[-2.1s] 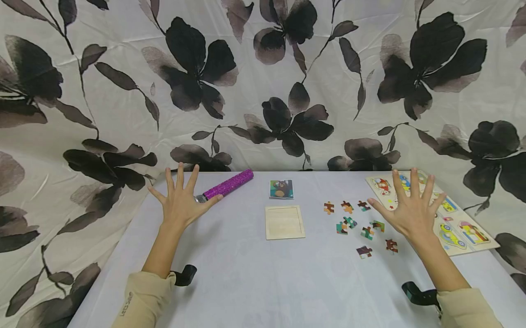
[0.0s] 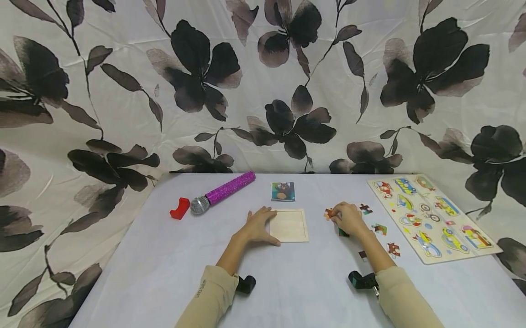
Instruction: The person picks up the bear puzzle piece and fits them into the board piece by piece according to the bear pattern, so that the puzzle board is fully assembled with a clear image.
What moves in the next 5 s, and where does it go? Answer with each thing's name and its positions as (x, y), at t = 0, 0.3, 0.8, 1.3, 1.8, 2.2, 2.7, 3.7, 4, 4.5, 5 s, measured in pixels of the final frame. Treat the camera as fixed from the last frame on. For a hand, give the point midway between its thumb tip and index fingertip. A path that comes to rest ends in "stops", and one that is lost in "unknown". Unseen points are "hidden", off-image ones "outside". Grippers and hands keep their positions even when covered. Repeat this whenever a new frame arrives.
orange and brown jigsaw piece: (330, 213) (329, 214) (326, 209) (322, 204) (293, 218) (289, 222) stops
dark brown and teal jigsaw piece: (366, 210) (366, 210) (366, 210) (366, 210) (366, 210) (366, 210) (366, 210) (366, 210) (365, 208) (365, 202) (341, 201)
right hand: (323, 217) (322, 215) (322, 203) (317, 199) (288, 212) (279, 220) (279, 220) (352, 205) (357, 210) (358, 202) (339, 199)

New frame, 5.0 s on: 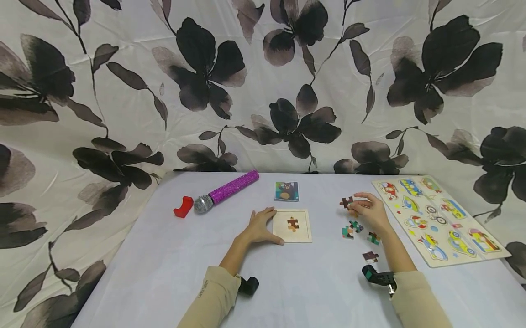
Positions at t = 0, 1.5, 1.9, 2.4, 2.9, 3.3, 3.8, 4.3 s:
dark brown and teal jigsaw piece: (346, 202) (307, 208) (307, 213) (301, 219) (301, 222) (301, 221) (297, 222) (296, 220)
right hand: (343, 199) (303, 204) (301, 209) (294, 217) (295, 221) (295, 221) (287, 223) (289, 218)

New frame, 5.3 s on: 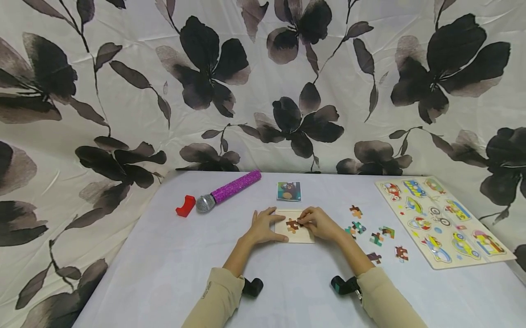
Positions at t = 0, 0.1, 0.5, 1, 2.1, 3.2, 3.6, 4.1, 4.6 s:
right hand: (293, 222) (293, 222) (291, 224) (288, 226) (284, 224) (298, 217) (337, 205) (344, 210) (339, 201)

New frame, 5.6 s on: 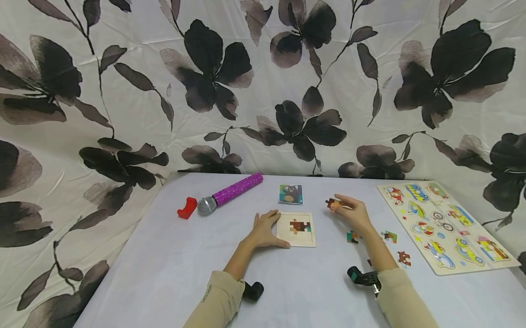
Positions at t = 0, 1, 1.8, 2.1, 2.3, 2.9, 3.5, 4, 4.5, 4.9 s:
peach and brown jigsaw piece: (333, 204) (308, 202) (299, 204) (298, 204) (299, 206) (298, 202) (302, 202) (301, 204) (297, 230) (297, 234)
right hand: (326, 201) (301, 200) (293, 200) (291, 198) (290, 197) (292, 198) (298, 200) (300, 202) (294, 226) (292, 233)

